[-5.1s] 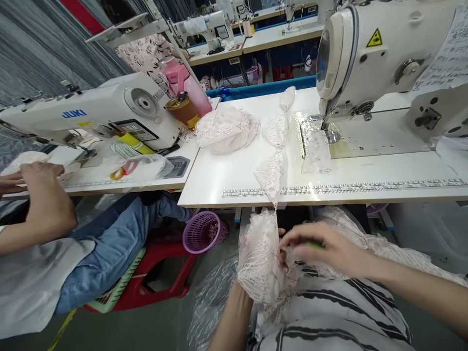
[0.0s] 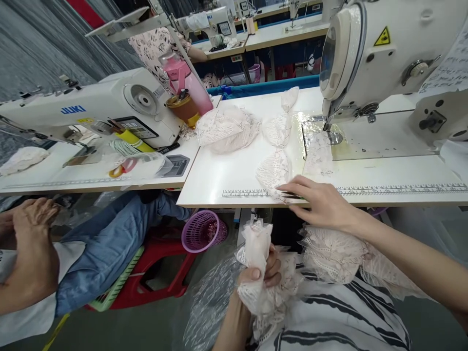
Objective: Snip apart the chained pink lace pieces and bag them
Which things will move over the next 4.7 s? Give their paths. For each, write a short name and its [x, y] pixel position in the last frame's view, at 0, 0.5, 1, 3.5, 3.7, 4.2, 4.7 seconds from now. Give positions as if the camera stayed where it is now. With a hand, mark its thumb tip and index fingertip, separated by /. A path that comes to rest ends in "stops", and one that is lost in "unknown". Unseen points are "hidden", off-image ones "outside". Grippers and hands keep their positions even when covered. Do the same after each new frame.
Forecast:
small thread snips: [294, 198] [258, 309] hidden hidden [267, 223] [264, 222] [266, 246]
chain of pink lace pieces: [278, 146] [281, 162] [287, 152] hidden [270, 157] [272, 153] [277, 153]
left hand: [257, 281]/[272, 254] [267, 221]/[281, 221] [264, 253]/[281, 251] unknown
right hand: [291, 203]/[278, 193] [259, 312]/[253, 312] [299, 228]/[289, 239] [290, 217]/[292, 235] [275, 221]/[283, 235] [273, 221]/[269, 233] [270, 243]/[265, 246]

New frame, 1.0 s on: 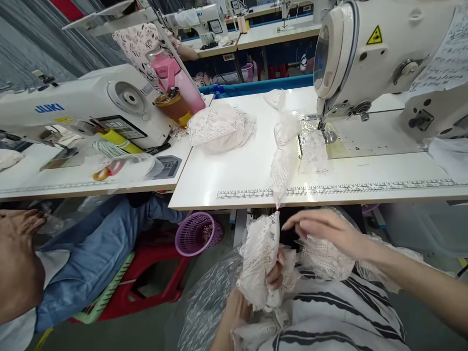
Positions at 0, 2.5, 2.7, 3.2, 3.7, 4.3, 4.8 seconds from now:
small thread snips: hidden hidden [264, 224] [261, 223] [263, 247] [264, 234] [264, 222]
bunch of pink lace pieces: [260, 261] hidden [252, 275] [252, 274] [254, 259] [248, 259] [249, 275]
chain of pink lace pieces: [282, 151] hidden [266, 157] [267, 153] [272, 152] [268, 147] [266, 155]
right hand: [296, 228]/[287, 240] [287, 217]/[289, 235] [272, 221]/[280, 236] [270, 222]/[266, 234] [268, 244]/[262, 248] [286, 257]/[275, 264] [271, 220]/[276, 235]

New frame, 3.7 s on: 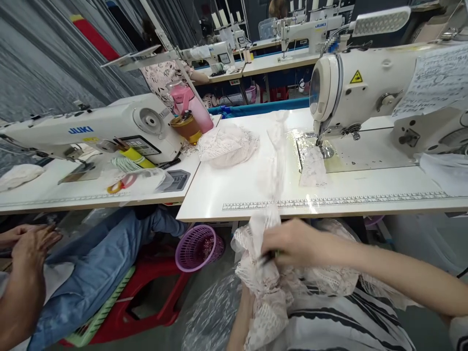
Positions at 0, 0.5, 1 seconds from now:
small thread snips: [267, 257] [267, 244] [268, 232]
bunch of pink lace pieces: [257, 271] [252, 270] [253, 287]
left hand: [255, 243]/[271, 246] [256, 260]/[269, 261] [258, 268]/[277, 273]
right hand: [271, 254]/[266, 258] [289, 265]/[278, 273] [275, 231]/[279, 246]

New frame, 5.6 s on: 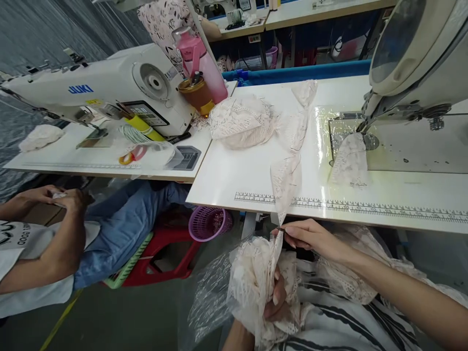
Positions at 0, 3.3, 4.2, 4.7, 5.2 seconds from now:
small thread snips: [284, 229] hidden [311, 216] hidden hidden
bunch of pink lace pieces: [254, 281] hidden [253, 281] [252, 268] [251, 285]
chain of pink lace pieces: [292, 151] hidden [300, 155] [292, 175] [289, 152]
right hand: [285, 228]/[274, 239] [316, 270]/[297, 286] [298, 218]/[286, 206] outside [315, 242]/[303, 259]

